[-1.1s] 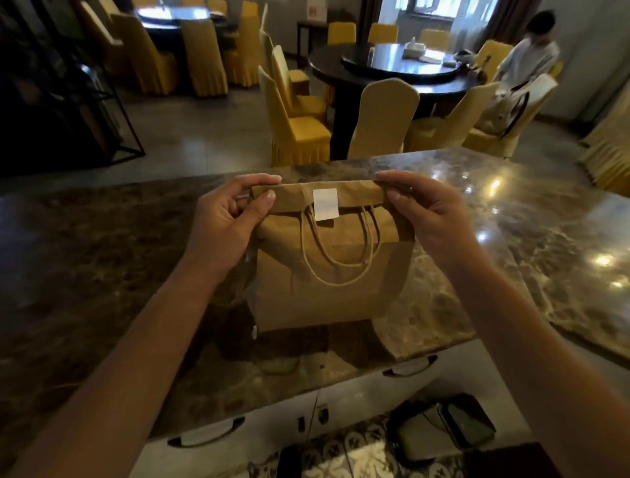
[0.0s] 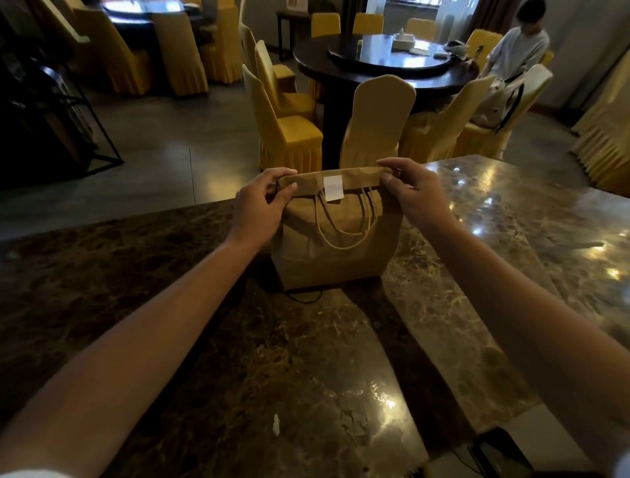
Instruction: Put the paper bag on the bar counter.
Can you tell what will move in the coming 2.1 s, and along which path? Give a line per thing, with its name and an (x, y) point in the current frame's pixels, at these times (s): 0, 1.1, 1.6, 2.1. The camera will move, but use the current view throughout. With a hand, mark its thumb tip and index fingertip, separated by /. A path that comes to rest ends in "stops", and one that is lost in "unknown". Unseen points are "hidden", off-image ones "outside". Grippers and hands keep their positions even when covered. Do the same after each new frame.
left hand: (293, 185)/(292, 169) (338, 192)/(331, 190) (337, 190)/(332, 192) (335, 179)/(328, 171)
right hand: (385, 175)/(379, 162) (338, 193)/(348, 188) (341, 187)/(349, 190) (341, 187)/(340, 168)

